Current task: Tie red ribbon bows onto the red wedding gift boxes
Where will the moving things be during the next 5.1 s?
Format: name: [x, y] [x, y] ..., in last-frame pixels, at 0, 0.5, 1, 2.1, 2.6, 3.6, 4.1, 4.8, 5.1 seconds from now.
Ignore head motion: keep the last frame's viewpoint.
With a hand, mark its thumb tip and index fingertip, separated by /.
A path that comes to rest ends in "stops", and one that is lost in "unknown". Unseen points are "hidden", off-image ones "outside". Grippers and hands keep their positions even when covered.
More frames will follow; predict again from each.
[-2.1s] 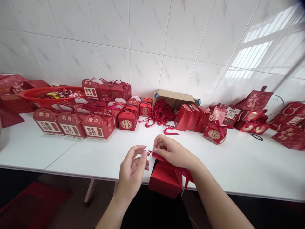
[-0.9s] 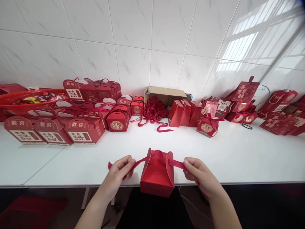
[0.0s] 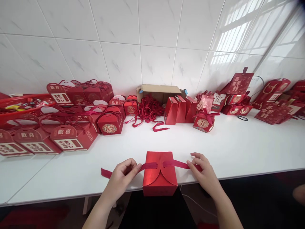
square red gift box with rounded top flaps: [160, 174] [153, 172] [156, 169] [155, 167] [154, 168] [154, 175] [154, 187] [153, 196] [153, 199]
red satin ribbon: [160, 165] [151, 164] [154, 161] [151, 158] [151, 158] [152, 159] [151, 166] [150, 167] [150, 171]
left hand: [141, 163]/[133, 174] [132, 167]/[125, 178] [134, 163]/[127, 171] [133, 177]/[137, 191] [131, 166]/[137, 154] [99, 145]/[99, 145] [114, 121]/[115, 123] [120, 113]/[114, 109] [122, 109]/[119, 108]
right hand: [189, 162]/[192, 170] [171, 161]/[170, 168] [179, 163]/[181, 170] [172, 180]/[173, 192] [173, 168]/[167, 161] [195, 139]/[195, 138] [177, 120]/[180, 122] [178, 112]/[172, 109] [179, 108]/[170, 106]

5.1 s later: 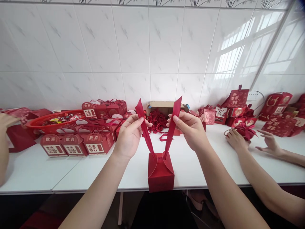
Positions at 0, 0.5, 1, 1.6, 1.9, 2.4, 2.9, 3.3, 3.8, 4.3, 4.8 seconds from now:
square red gift box with rounded top flaps: [161, 172] [161, 173] [160, 172] [161, 172] [162, 173] [162, 172] [163, 172] [163, 172] [168, 174] stops
red satin ribbon: [159, 154] [160, 135] [159, 139] [160, 145] [162, 162] [162, 162] [162, 163] [162, 163] [175, 156] [175, 153] [172, 160]
left hand: [144, 119]/[142, 119] [154, 120]/[151, 120] [158, 132]/[156, 126] [139, 142]/[134, 129] [126, 168]/[128, 160] [153, 164]/[149, 158] [154, 164]/[142, 171] [151, 165]/[137, 170] [173, 167]/[167, 158] [173, 159]/[172, 153] [165, 151]/[164, 145]
right hand: [175, 118]/[170, 117] [167, 124]/[164, 122] [165, 135]/[159, 136] [190, 140]/[186, 135] [205, 162]/[203, 162] [171, 158]/[171, 162] [174, 160]/[179, 168] [178, 162]/[184, 167] [182, 156]/[180, 157] [179, 155]/[176, 153] [170, 156]/[166, 150]

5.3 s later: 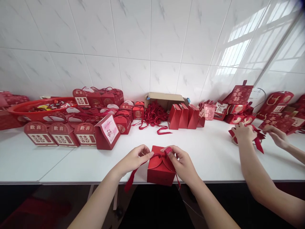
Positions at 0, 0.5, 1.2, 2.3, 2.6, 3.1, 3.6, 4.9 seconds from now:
square red gift box with rounded top flaps: [161, 167] [162, 167] [159, 167] [159, 172] stops
left hand: [153, 152]/[150, 156] [146, 150]/[145, 150] [156, 130]/[153, 133] [156, 154]/[158, 155] [158, 152]/[158, 152] [158, 152]/[159, 153] [155, 152]/[158, 154] [153, 150]/[157, 153]
right hand: [167, 151]/[162, 154] [164, 148]/[162, 152] [161, 148]/[158, 156] [163, 155]/[160, 157] [160, 153]/[157, 160] [163, 150]/[158, 153] [163, 153]/[165, 151] [166, 168]/[149, 165]

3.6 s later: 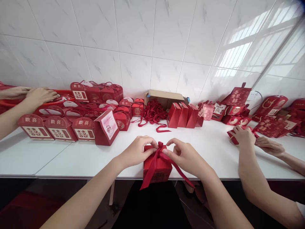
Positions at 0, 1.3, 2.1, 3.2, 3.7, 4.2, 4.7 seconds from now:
left hand: [156, 148]/[158, 150] [153, 146]/[157, 149] [155, 147]/[155, 151] [154, 158]/[147, 154] [159, 150]/[148, 151] [161, 152]/[147, 153] [161, 157]/[150, 152]
right hand: [163, 149]/[165, 147] [165, 163]/[149, 161] [164, 163]/[150, 165] [163, 162]/[149, 165] [165, 156]/[155, 159] [167, 150]/[170, 149] [170, 150]/[168, 147]

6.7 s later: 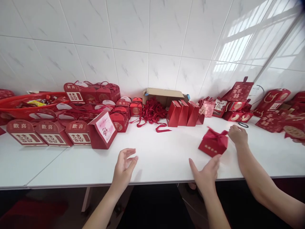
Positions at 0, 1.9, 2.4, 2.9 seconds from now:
red satin ribbon: [161, 128] hidden [149, 123] [148, 136]
tapered red gift box with pink picture panel: [102, 130] [168, 114] stops
left hand: [137, 156]/[133, 151] [171, 121]/[165, 115] [146, 129]/[145, 125] [142, 134]/[144, 133]

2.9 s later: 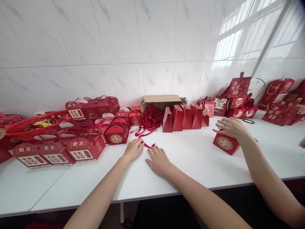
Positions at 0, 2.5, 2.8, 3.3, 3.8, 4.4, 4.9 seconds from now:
red satin ribbon: [148, 146] hidden [196, 175] [198, 171] [200, 174] [198, 173] [175, 180]
red gift box with gold emblem and cord handles: [117, 132] [117, 132] [117, 132] [117, 132] [117, 132] [152, 166] [156, 167]
red gift box with cartoon wedding couple: hidden [71, 170] [74, 170] [173, 117] [179, 127] stops
left hand: [143, 144]/[145, 142] [71, 171]/[34, 167] [64, 167]/[54, 161] [172, 112]/[167, 110] [170, 126]/[167, 124] [149, 171]/[157, 167] [148, 164]/[154, 154]

